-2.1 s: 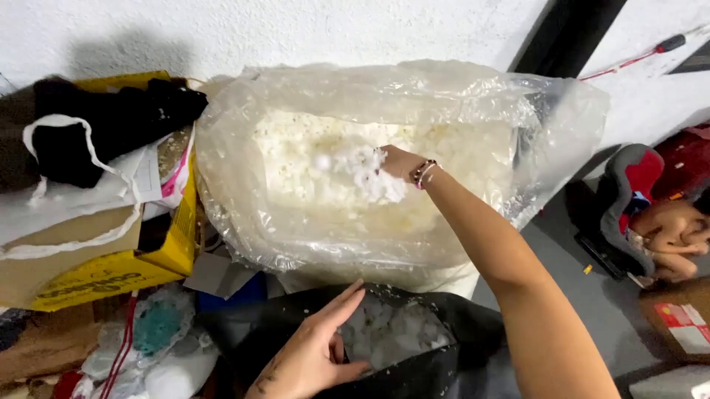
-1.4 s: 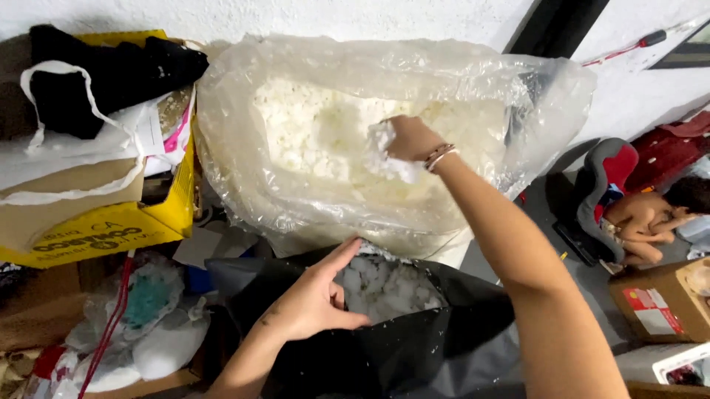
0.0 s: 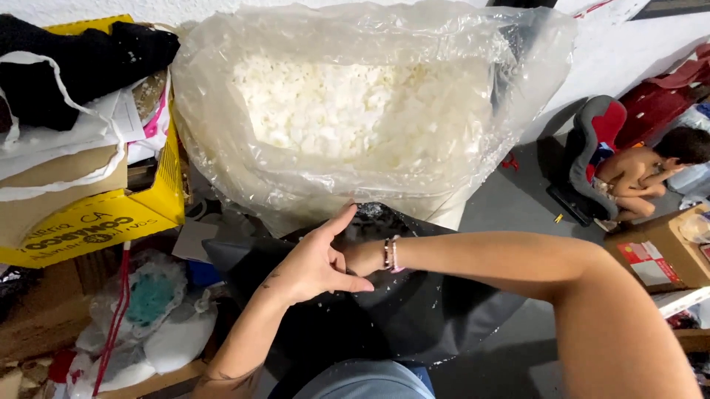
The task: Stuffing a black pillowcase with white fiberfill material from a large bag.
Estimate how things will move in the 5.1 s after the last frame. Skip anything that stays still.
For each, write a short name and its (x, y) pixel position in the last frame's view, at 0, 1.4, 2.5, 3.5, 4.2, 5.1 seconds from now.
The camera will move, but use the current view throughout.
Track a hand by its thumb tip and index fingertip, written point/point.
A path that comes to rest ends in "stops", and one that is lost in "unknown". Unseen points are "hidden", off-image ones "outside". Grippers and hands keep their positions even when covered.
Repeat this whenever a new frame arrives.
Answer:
black pillowcase: (372, 297) (371, 299) (375, 274) (370, 249) (386, 261) (387, 286)
clump of white fiberfill: hidden hidden hidden (301, 130) (365, 112) (378, 110)
left hand: (367, 288)/(349, 213) (364, 288)/(345, 214) (383, 287)/(360, 210) (375, 267)/(356, 206) (375, 276)/(358, 204) (377, 280)/(360, 202)
right hand: (319, 296)/(312, 268) (369, 266)/(343, 270) (310, 156)/(301, 115) (315, 142)/(312, 102) (372, 125)/(367, 115) (362, 124)/(373, 111)

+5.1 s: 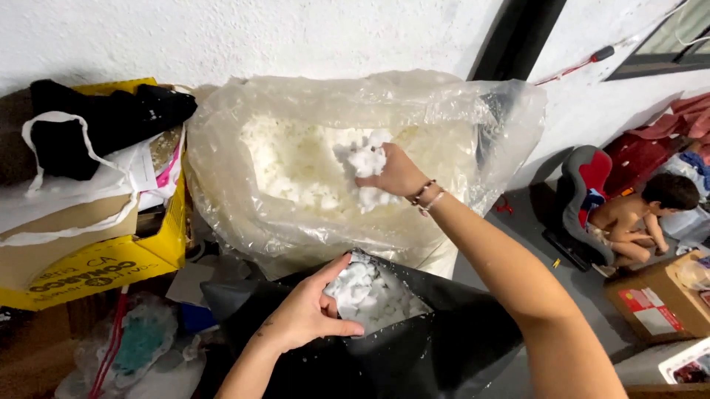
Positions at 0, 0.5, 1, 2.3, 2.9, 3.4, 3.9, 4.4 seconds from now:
black pillowcase: (372, 338) (370, 350) (368, 352) (364, 351) (358, 347) (360, 345) (358, 344) (369, 335)
clump of white fiberfill: (368, 168) (377, 282) hidden hidden hidden hidden hidden hidden
left hand: (362, 332)/(349, 253) (360, 331)/(345, 252) (365, 337)/(349, 256) (356, 334)/(344, 259) (350, 330)/(341, 259) (352, 331)/(342, 261) (358, 311)/(354, 242) (325, 283)/(325, 229)
right hand: (353, 180)/(363, 169) (384, 310)/(367, 285) (336, 323)/(341, 319) (352, 341)/(338, 328) (360, 309)/(358, 306) (349, 309)/(343, 303) (328, 270)/(325, 260) (355, 146)/(350, 141)

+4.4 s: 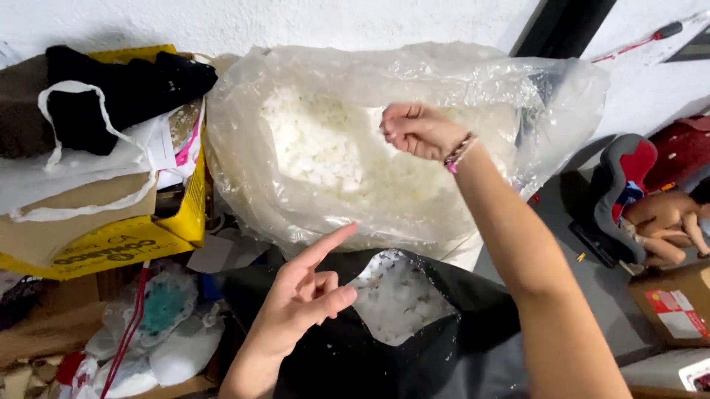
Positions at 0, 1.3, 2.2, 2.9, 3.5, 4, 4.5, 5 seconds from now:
black pillowcase: (394, 338) (394, 338) (398, 330) (391, 337) outside outside outside outside
left hand: (354, 289)/(354, 225) (370, 248)/(363, 252) (397, 323)/(384, 322) (392, 291)/(386, 290) outside/(416, 350) outside/(435, 361) outside (374, 384)/(381, 381)
right hand: (387, 128)/(382, 123) (375, 176)/(369, 166) (406, 329)/(409, 321) (418, 297)/(421, 286) (400, 375)/(404, 383) outside outside outside

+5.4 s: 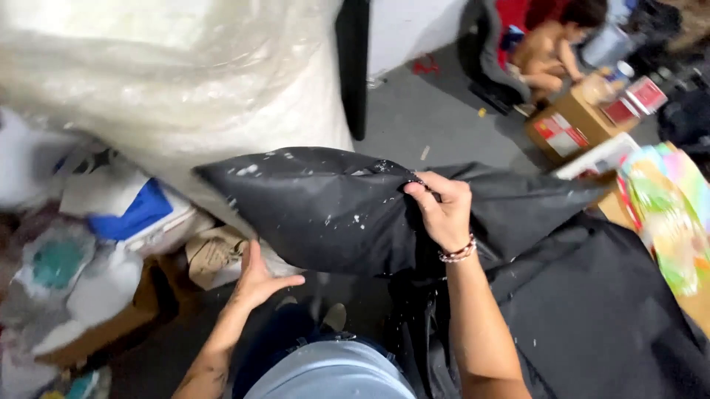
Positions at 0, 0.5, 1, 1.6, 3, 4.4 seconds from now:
black pillowcase: (383, 219) (504, 244) outside outside outside outside
left hand: (308, 276)/(255, 232) (379, 217)/(379, 156) (643, 398)/(703, 352) (583, 367)/(596, 329) outside/(687, 389) outside
right hand: (405, 182)/(405, 183) (640, 251)/(612, 254) outside outside outside outside

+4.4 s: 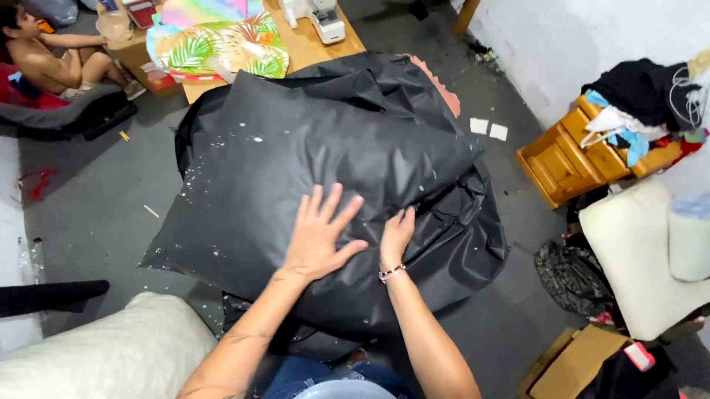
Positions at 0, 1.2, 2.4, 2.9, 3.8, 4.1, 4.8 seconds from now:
black pillowcase: (311, 205) outside outside outside outside outside outside
large clear plastic bag of fiberfill: (111, 357) (111, 357) (111, 357) (111, 357) (111, 357) (111, 357) outside
left hand: (366, 246)/(361, 200) outside outside outside outside outside outside
right hand: (402, 210)/(406, 204) outside outside outside outside outside outside

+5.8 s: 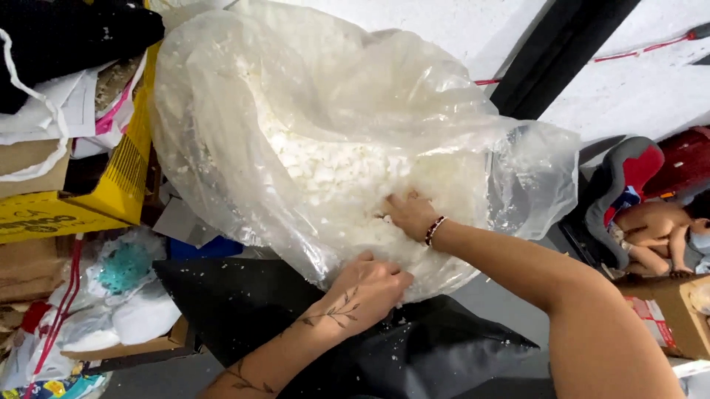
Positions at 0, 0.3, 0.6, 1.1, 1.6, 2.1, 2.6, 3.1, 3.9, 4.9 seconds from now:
clump of white fiberfill: (388, 216) (389, 206) (371, 148) (370, 156) (381, 156) (380, 159) (393, 129) (411, 305) (332, 326) hidden
left hand: (389, 285)/(393, 291) (393, 274)/(393, 264) (382, 230)/(392, 210) (357, 301)/(355, 272) (353, 293)/(360, 250) (382, 376)/(359, 343) (370, 373)/(355, 369) (357, 388)/(357, 380) (367, 389)/(364, 385) (366, 361)/(368, 364)
right hand: (406, 216)/(387, 205) (405, 209)/(391, 199) (368, 174)/(369, 136) (364, 171)/(372, 151) (387, 177)/(392, 157) (393, 177)/(378, 170) (397, 153)/(375, 104) (413, 308)/(379, 270) (334, 324)/(313, 321) (381, 322)/(381, 321)

